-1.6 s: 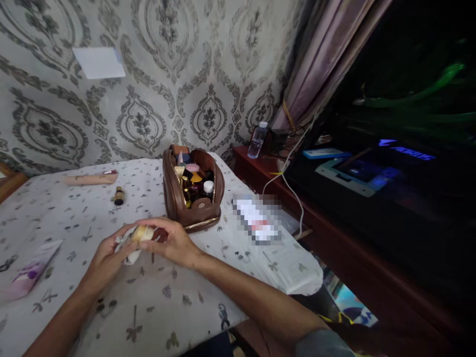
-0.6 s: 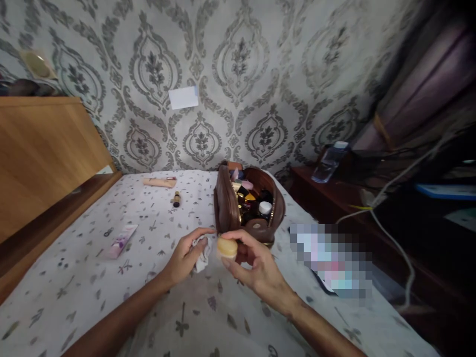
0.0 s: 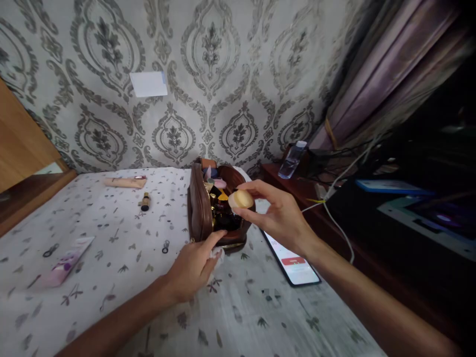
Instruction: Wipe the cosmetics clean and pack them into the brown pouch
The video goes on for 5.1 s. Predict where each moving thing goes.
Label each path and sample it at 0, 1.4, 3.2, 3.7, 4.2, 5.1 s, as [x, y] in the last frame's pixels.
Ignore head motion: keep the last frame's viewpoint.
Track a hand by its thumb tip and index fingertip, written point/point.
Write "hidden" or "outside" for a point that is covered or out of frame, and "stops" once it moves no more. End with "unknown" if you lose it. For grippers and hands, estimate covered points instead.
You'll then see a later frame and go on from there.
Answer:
crumpled white wipe: [217, 254] [214, 260] hidden hidden [145, 201] [145, 253]
small jar with yellow lid: [241, 201] [223, 208] stops
pink lip gloss tube: [139, 178] [139, 178] hidden hidden [159, 201] [155, 258]
left hand: [220, 250]/[227, 232] [218, 257]/[226, 232] [139, 176]/[137, 173] [151, 174]/[149, 170] [156, 189]/[154, 189] [156, 229]/[151, 243]
right hand: [234, 206]/[237, 193] [222, 222]/[228, 210] [163, 263]/[155, 264] [163, 266]/[155, 263] [168, 249]/[168, 232] [153, 268]/[151, 268]

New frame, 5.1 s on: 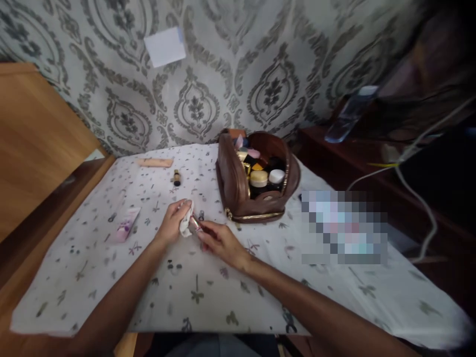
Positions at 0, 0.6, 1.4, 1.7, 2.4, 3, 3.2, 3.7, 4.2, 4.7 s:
crumpled white wipe: [185, 222] [183, 220] [180, 215] [187, 224] [186, 219] [182, 217] [186, 219] [198, 232] [179, 216] [195, 231]
pink lip gloss tube: [196, 225] [190, 224] [194, 220] [198, 223] [197, 221] [193, 225] [191, 227] [192, 211] [186, 229] [194, 212]
left hand: [192, 201]/[189, 214] [184, 200]/[187, 201] [182, 205]/[183, 206] [189, 211]/[192, 215] [185, 208]/[188, 212] [182, 206]/[185, 208] [185, 209]/[190, 210] [199, 224]/[205, 221] [179, 206]/[184, 205] [198, 224]/[204, 224]
right hand: [195, 234]/[192, 235] [190, 232]/[190, 214] [194, 226]/[194, 212] [195, 226]/[195, 213] [194, 225]/[201, 216] [197, 222]/[195, 215] [194, 224]/[193, 214] [201, 217]/[200, 211] [191, 228]/[190, 222] [199, 219]/[198, 217]

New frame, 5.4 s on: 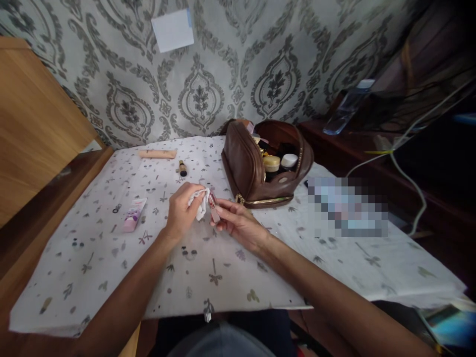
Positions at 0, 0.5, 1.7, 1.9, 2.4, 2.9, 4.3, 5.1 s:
crumpled white wipe: [201, 202] [215, 216] [206, 209] [206, 212] [208, 211] [211, 217] [213, 216] [197, 195]
pink lip gloss tube: [213, 208] [219, 192] [216, 196] [243, 167] [270, 119] hidden [261, 131] hidden
left hand: [202, 191]/[206, 193] [218, 207]/[224, 208] [209, 200]/[211, 196] [211, 200]/[208, 198] [213, 199]/[211, 200] [217, 203]/[217, 205] [214, 205]/[218, 205] [196, 207]/[203, 206]
right hand: [215, 208]/[208, 203] [222, 201]/[215, 199] [220, 206]/[214, 203] [253, 174]/[243, 167] [277, 117]/[275, 113] [261, 137]/[263, 134] [260, 124]/[259, 124] [178, 169]/[182, 166]

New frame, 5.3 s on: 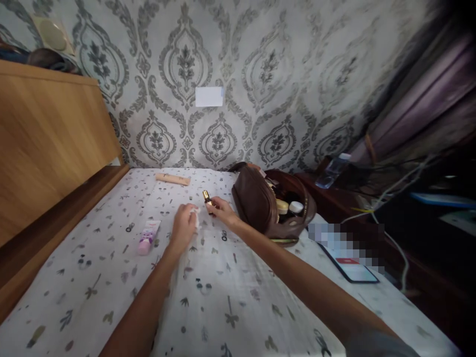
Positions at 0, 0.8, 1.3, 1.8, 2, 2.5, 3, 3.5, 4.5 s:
crumpled white wipe: [196, 218] [220, 244] [229, 244] [230, 245] [232, 251] [229, 242] [225, 243] [215, 250] [219, 245]
small gold and black bottle: [208, 201] [224, 246] [230, 241] [233, 237] [236, 237] [238, 238] [238, 240] [231, 243] [234, 243]
left hand: [193, 213]/[199, 210] [233, 227]/[221, 235] [235, 227]/[231, 232] [241, 240]/[237, 236] [241, 241]/[235, 242] [235, 242]/[234, 238] [231, 247]/[227, 242] [223, 254]/[221, 235] [226, 251]/[220, 241]
right hand: [205, 204]/[204, 206] [221, 254]/[225, 251] [223, 253]/[224, 245] [227, 252]/[229, 235] [237, 249]/[230, 234] [237, 238]/[234, 238] [239, 236]/[238, 240] [239, 234]/[236, 237] [236, 240]/[241, 247]

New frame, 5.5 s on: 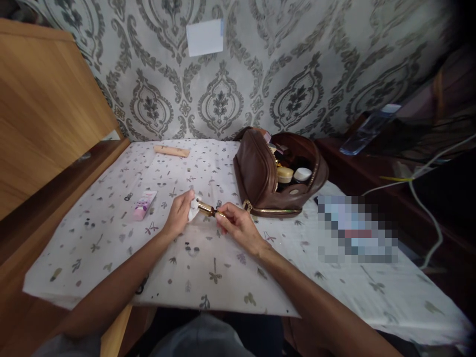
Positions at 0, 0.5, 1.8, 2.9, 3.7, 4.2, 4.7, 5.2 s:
crumpled white wipe: [193, 209] [204, 216] [199, 218] [192, 224] [282, 208] [286, 209] [273, 212] [261, 215]
small gold and black bottle: [210, 210] [217, 214] [209, 209] [208, 220] [360, 175] [298, 161] [279, 170] [279, 166]
left hand: [192, 190]/[192, 207] [216, 222]/[210, 209] [205, 200]/[206, 202] [205, 207]/[204, 211] [286, 209]/[301, 189] [277, 211]/[303, 194] [276, 212]/[303, 191] [266, 214]/[276, 205]
right hand: [214, 215]/[217, 218] [220, 205]/[227, 223] [206, 223]/[209, 222] [217, 236]/[211, 235] [380, 168]/[357, 169] [306, 166]/[312, 165] [290, 175]/[286, 171] [313, 164]/[311, 169]

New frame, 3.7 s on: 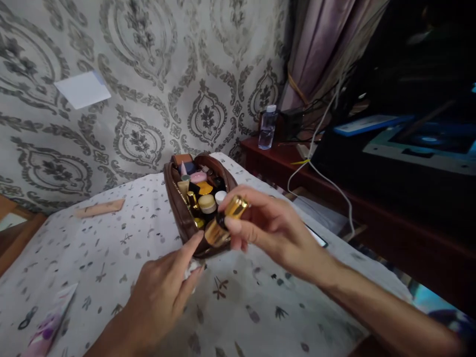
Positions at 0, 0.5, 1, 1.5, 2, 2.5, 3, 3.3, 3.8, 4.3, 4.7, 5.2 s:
crumpled white wipe: [191, 271] [205, 259] [194, 269] [184, 278] [111, 305] [47, 328] [90, 300] [118, 282] [66, 302] [82, 312] [92, 293] hidden
small gold and black bottle: [226, 220] [200, 197] [195, 205] [193, 202] [193, 202] hidden hidden hidden hidden hidden hidden hidden
pink and white cream tube: [52, 321] [52, 321] [52, 321] [52, 321] [81, 301] [83, 295] [147, 262] [152, 284] [139, 273] [146, 268] [148, 279] [167, 274]
left hand: [199, 266]/[207, 233] [201, 261]/[217, 231] [202, 263]/[214, 230] [191, 273]/[201, 253] [62, 313]/[76, 296] [65, 320]/[66, 303] [134, 297]/[137, 267] [122, 275]/[131, 257] [81, 275]/[86, 298] [95, 280]/[107, 288] [85, 269]/[93, 274] [142, 286]/[151, 284]
right hand: [223, 222]/[220, 214] [206, 201]/[207, 201] [205, 208]/[198, 208] [205, 202]/[204, 209] [157, 332]/[177, 342] [93, 350]/[97, 336] [135, 270]/[128, 284] [126, 277]/[126, 299] [129, 282]/[134, 288] [124, 294]/[148, 274] [135, 301]/[141, 280] [150, 296]/[152, 267]

